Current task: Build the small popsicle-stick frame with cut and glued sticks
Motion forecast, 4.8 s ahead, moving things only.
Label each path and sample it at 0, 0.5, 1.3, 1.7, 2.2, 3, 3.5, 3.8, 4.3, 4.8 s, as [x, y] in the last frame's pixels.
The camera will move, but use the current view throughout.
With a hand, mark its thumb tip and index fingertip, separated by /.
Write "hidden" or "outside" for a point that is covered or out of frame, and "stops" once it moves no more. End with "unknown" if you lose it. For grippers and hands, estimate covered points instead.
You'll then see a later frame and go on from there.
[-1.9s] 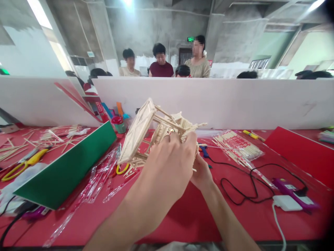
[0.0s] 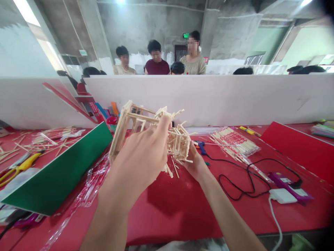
large wooden stick pagoda model: [152, 134] [140, 134] [134, 131] [135, 132] [134, 132] [128, 131] [130, 132] [130, 133] [137, 134] [141, 131]
left hand: [163, 139]/[168, 128] [136, 143]/[130, 139] [133, 154]/[122, 145] [135, 161]/[131, 160] [135, 160]/[129, 156] [125, 145]/[114, 142] [122, 138]/[114, 134] [124, 141]/[116, 136] [143, 150]/[139, 141] [147, 155]/[148, 148]
right hand: [189, 141]/[180, 140] [181, 137]/[177, 135] [175, 138]/[176, 128] [177, 142]/[177, 129] [175, 142]/[177, 129] [164, 127]/[160, 122] [160, 126]/[157, 120] [162, 125]/[158, 122] [178, 128]/[177, 128] [181, 127]/[182, 128]

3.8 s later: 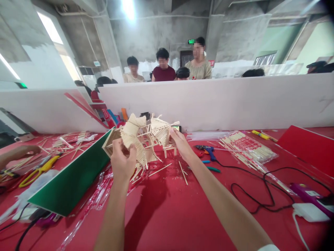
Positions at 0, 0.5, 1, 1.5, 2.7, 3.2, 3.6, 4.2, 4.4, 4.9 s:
large wooden stick pagoda model: [140, 138] [147, 139] [151, 136] [154, 134] [151, 134] [141, 136] [135, 137] [128, 142] stops
left hand: [134, 146]/[127, 141] [152, 155]/[149, 146] [157, 160]/[157, 154] [160, 161]/[163, 154] [155, 157]/[154, 150] [143, 150]/[135, 144] [126, 143]/[119, 141] [120, 149]/[114, 151] [120, 151]/[115, 153] [119, 159]/[111, 162]
right hand: [170, 130]/[166, 127] [187, 133]/[186, 133] [190, 133]/[190, 133] [190, 134]/[188, 134] [189, 133]/[190, 135] [178, 129]/[180, 130] [152, 125]/[152, 117] [148, 151]/[144, 144] [145, 156]/[141, 146] [157, 165]/[152, 163]

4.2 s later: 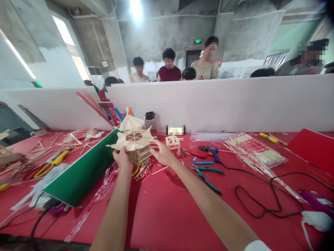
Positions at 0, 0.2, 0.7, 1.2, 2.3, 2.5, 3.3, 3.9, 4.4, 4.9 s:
left hand: [125, 146]/[120, 148] [125, 148]/[121, 150] [124, 156]/[117, 159] [172, 158]/[173, 158] [181, 158]/[182, 159] [181, 156]/[182, 157] [170, 139]/[169, 139] [173, 141]/[170, 141] [173, 141]/[168, 138] [174, 142]/[170, 138]
right hand: [152, 150]/[148, 142] [149, 154]/[146, 145] [161, 163]/[156, 161] [191, 159]/[190, 160] [183, 160]/[183, 162] [181, 157]/[181, 159] [186, 148]/[186, 144] [182, 137]/[182, 135] [177, 139]/[177, 137] [175, 140]/[176, 139]

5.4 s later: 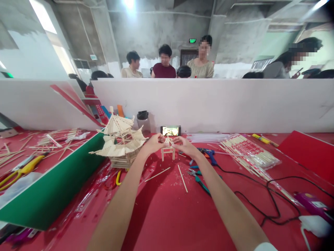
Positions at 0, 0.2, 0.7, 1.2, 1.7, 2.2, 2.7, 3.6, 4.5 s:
right hand: [172, 145]/[173, 141] [173, 143]/[174, 141] [172, 145]/[173, 142] [172, 146]/[173, 143] [172, 146]/[173, 143] [177, 142]/[175, 141] [178, 139]/[174, 131] stops

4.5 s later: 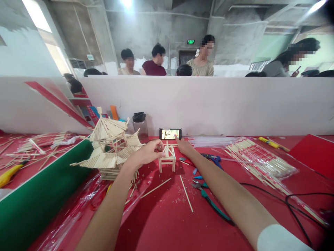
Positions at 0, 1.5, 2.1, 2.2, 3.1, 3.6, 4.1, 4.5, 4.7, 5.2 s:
left hand: [165, 155]/[163, 151] [160, 154]/[161, 152] [155, 153]/[156, 152] [151, 158]/[154, 156] [168, 194]/[167, 189] [168, 190]/[167, 187] [157, 158]/[157, 157] [160, 160]/[160, 159] [164, 158]/[163, 157] [165, 156]/[165, 154]
right hand: [180, 144]/[176, 134] [174, 143]/[169, 140] [170, 151]/[168, 146] [171, 150]/[168, 147] [172, 154]/[173, 156] [173, 154]/[173, 156] [176, 155]/[173, 154] [175, 160]/[173, 158] [176, 158]/[174, 156] [171, 158]/[174, 159]

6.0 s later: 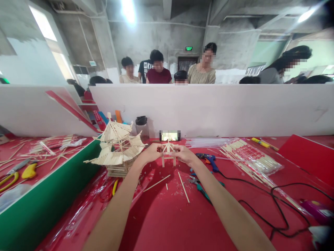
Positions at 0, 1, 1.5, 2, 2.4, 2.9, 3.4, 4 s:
left hand: [165, 154]/[165, 154] [168, 155]/[167, 154] [171, 149]/[168, 152] [171, 151]/[168, 153] [170, 150]/[168, 152] [168, 152]/[167, 150] [168, 152]/[169, 153] [164, 154]/[168, 151]

